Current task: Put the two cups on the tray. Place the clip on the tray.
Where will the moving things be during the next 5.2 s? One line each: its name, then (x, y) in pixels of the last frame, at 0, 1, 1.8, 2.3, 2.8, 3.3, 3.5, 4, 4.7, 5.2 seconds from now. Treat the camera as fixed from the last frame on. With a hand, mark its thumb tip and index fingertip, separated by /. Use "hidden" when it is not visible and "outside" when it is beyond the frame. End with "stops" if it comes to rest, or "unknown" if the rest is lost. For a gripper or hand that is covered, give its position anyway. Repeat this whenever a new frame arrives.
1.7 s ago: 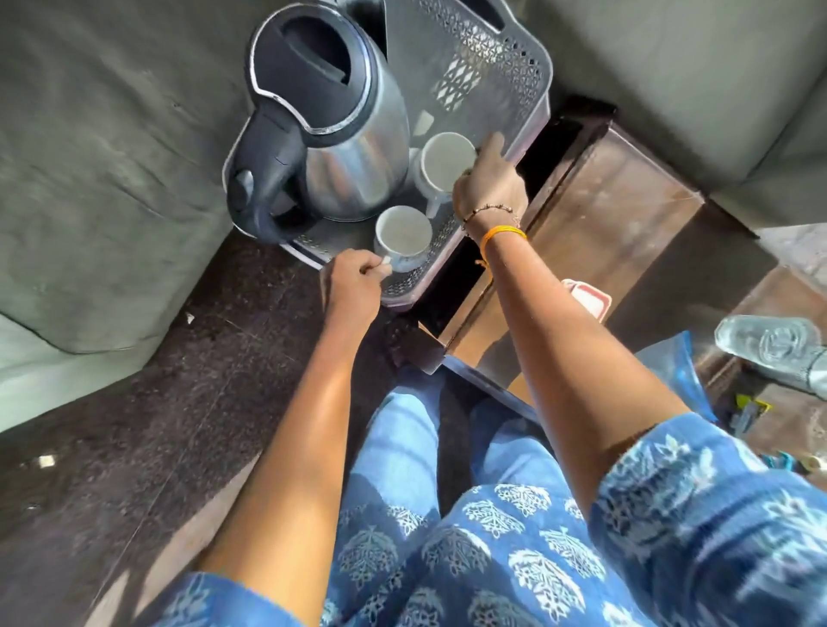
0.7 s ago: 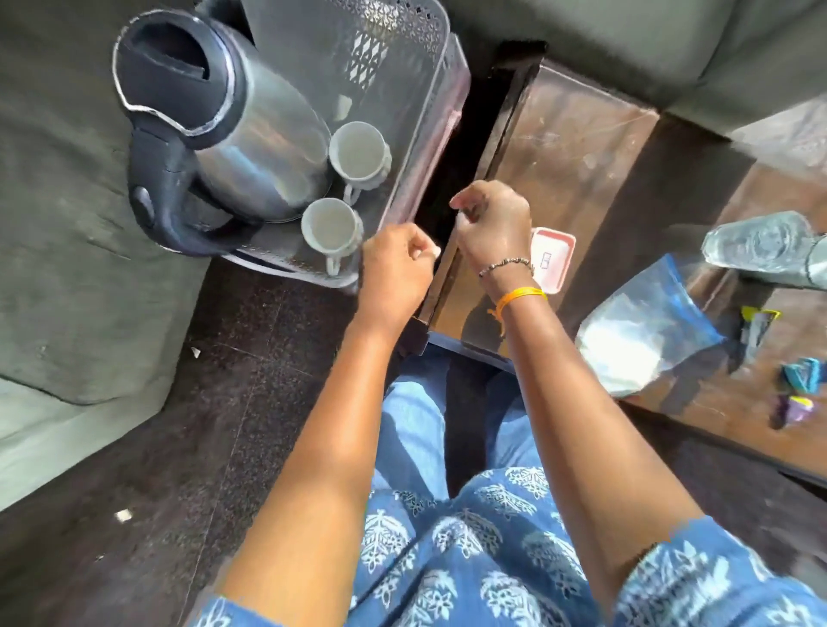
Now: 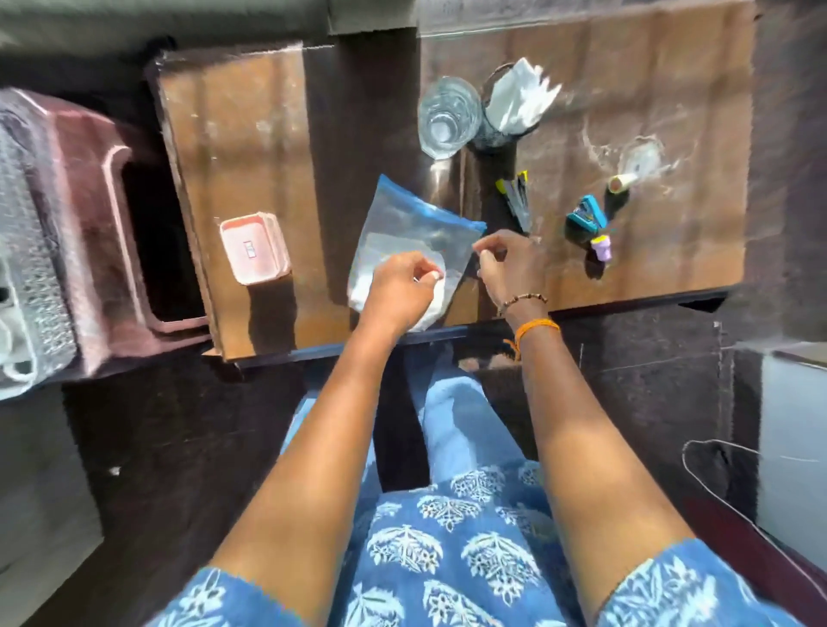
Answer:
metal stapler with yellow tips: (516, 200) (514, 194) (508, 216) (231, 258) outside outside outside outside stops
small blue stapler: (587, 216) (568, 207) (531, 219) (270, 235) outside outside outside outside outside outside
left hand: (434, 273)/(438, 276) (515, 228)/(518, 223) (519, 259)/(510, 258) (272, 299)/(262, 282) outside outside outside outside (249, 219)/(271, 215) (560, 245)/(565, 236)
right hand: (487, 258)/(471, 253) (563, 211)/(570, 193) (529, 205)/(536, 193) (257, 226)/(246, 220) outside outside outside outside (269, 208)/(257, 205) (603, 242)/(596, 227)

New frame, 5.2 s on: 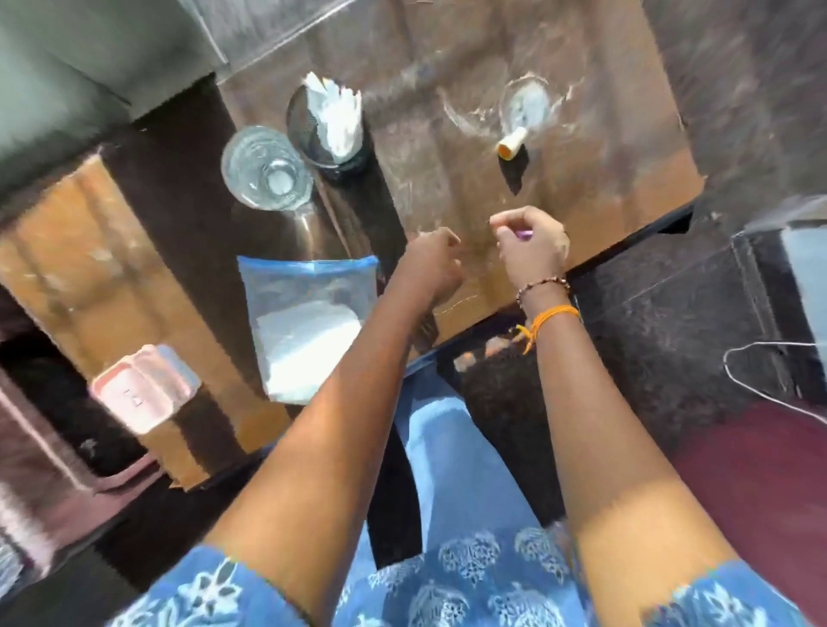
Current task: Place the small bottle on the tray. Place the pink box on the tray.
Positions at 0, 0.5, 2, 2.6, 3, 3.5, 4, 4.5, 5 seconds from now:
small white bottle with orange end: (512, 144) (521, 146) outside outside outside stops
small purple bottle: (523, 235) (514, 236) outside outside stops
small box with pink lid: (142, 389) (142, 389) (142, 389) (142, 389) (142, 389) (142, 389) (142, 389) (141, 387) outside
small box with pink lid: (172, 375) (172, 375) (172, 375) (172, 375) (172, 375) (172, 375) (172, 375) (141, 394) outside
left hand: (452, 260)/(460, 242) (505, 169)/(519, 163) outside outside (34, 458)/(45, 441) (253, 384)/(258, 363) (217, 425)/(223, 408) (137, 419)/(156, 393) outside
right hand: (501, 234)/(485, 223) (523, 249)/(504, 232) outside outside (105, 414)/(73, 416) (364, 350)/(344, 341) (284, 355)/(269, 352) (144, 392)/(151, 365) outside

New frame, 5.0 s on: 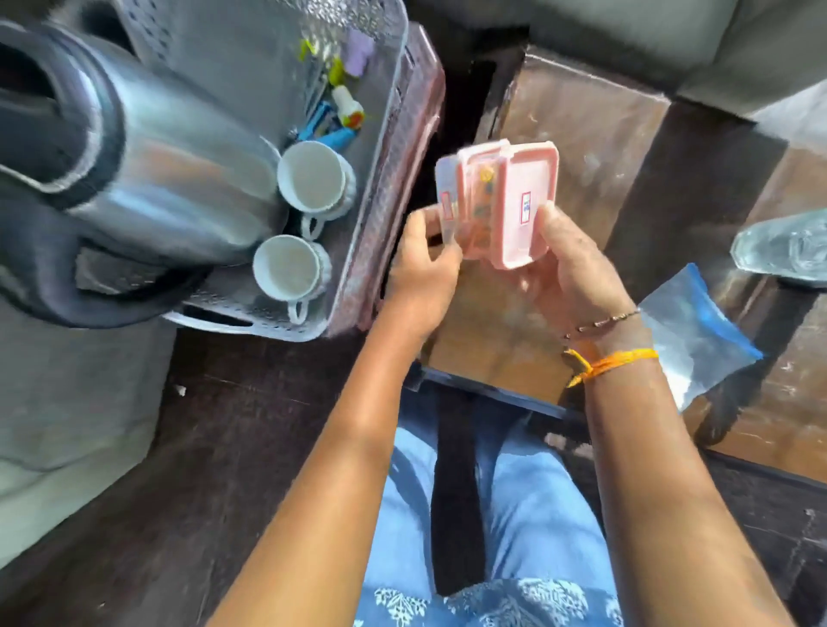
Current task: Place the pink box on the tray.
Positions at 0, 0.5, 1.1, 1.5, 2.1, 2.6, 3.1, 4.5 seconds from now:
small box with pink lid: (519, 206) (428, 98) (387, 113) (334, 42) (246, 7) outside (219, 4) (240, 5)
small box with pink lid: (469, 202) outside (255, 11) (223, 31) (161, 20) (161, 20) (161, 20) (199, 44)
left hand: (461, 231)/(458, 207) (284, 22)/outside (294, 70)/outside (231, 5)/outside (243, 19)/(238, 31) (297, 149)/(293, 131) (307, 161)/(301, 138) (321, 165)/(339, 157)
right hand: (534, 208)/(501, 205) (447, 105)/(424, 95) (387, 141)/(414, 65) (343, 55)/(368, 39) outside/(263, 13) outside (226, 56)/outside (249, 62)/(253, 78)

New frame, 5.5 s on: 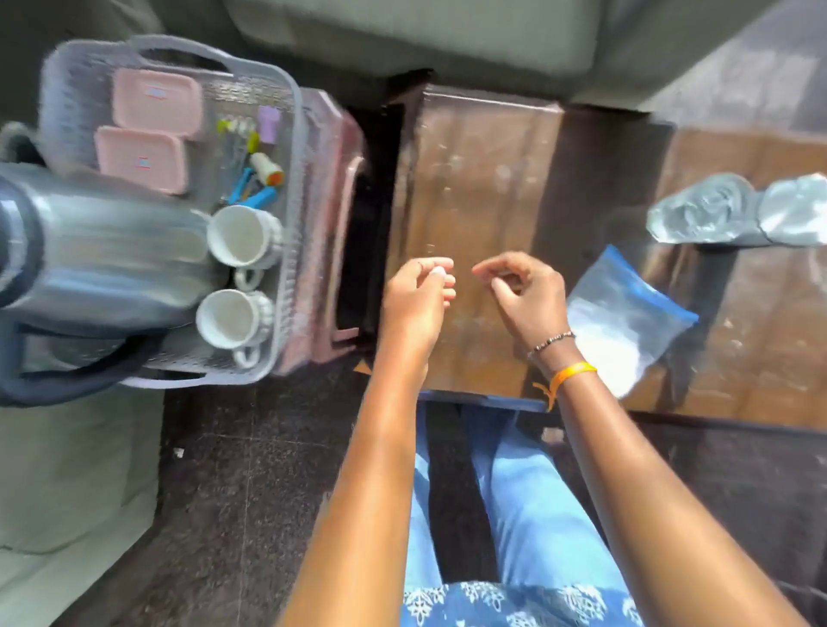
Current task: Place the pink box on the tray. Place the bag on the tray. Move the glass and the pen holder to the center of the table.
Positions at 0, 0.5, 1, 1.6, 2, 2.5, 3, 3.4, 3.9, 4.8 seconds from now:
zip bag with white contents: (623, 322) (623, 322) (613, 326) (518, 320) (424, 293) (208, 100) (222, 134) (222, 135) (222, 135) hidden
clear drinking glass: (700, 211) (700, 211) (700, 211) (700, 211) (700, 211) (700, 211) (700, 211) (700, 211) (700, 211) (682, 211)
black mesh pen holder with tissues: (790, 213) (790, 213) (790, 213) (790, 213) (790, 213) (790, 213) (790, 213) (790, 213) (790, 213) (770, 217)
left hand: (434, 274)/(455, 265) (574, 358)/(550, 331) (588, 316)/(575, 301) (480, 309)/(477, 315) (379, 310)/(341, 277) (252, 237)/(256, 228) (247, 239)/(246, 228) (327, 246)/(338, 238) (623, 296)/(654, 295) (732, 245)/(715, 200)
right hand: (498, 285)/(473, 272) (651, 379)/(664, 371) (658, 365)/(670, 327) (565, 299)/(575, 307) (451, 287)/(481, 256) (229, 118)/(268, 91) (250, 169)/(207, 153) (391, 231)/(360, 211) (706, 320)/(684, 304) (783, 237)/(770, 216)

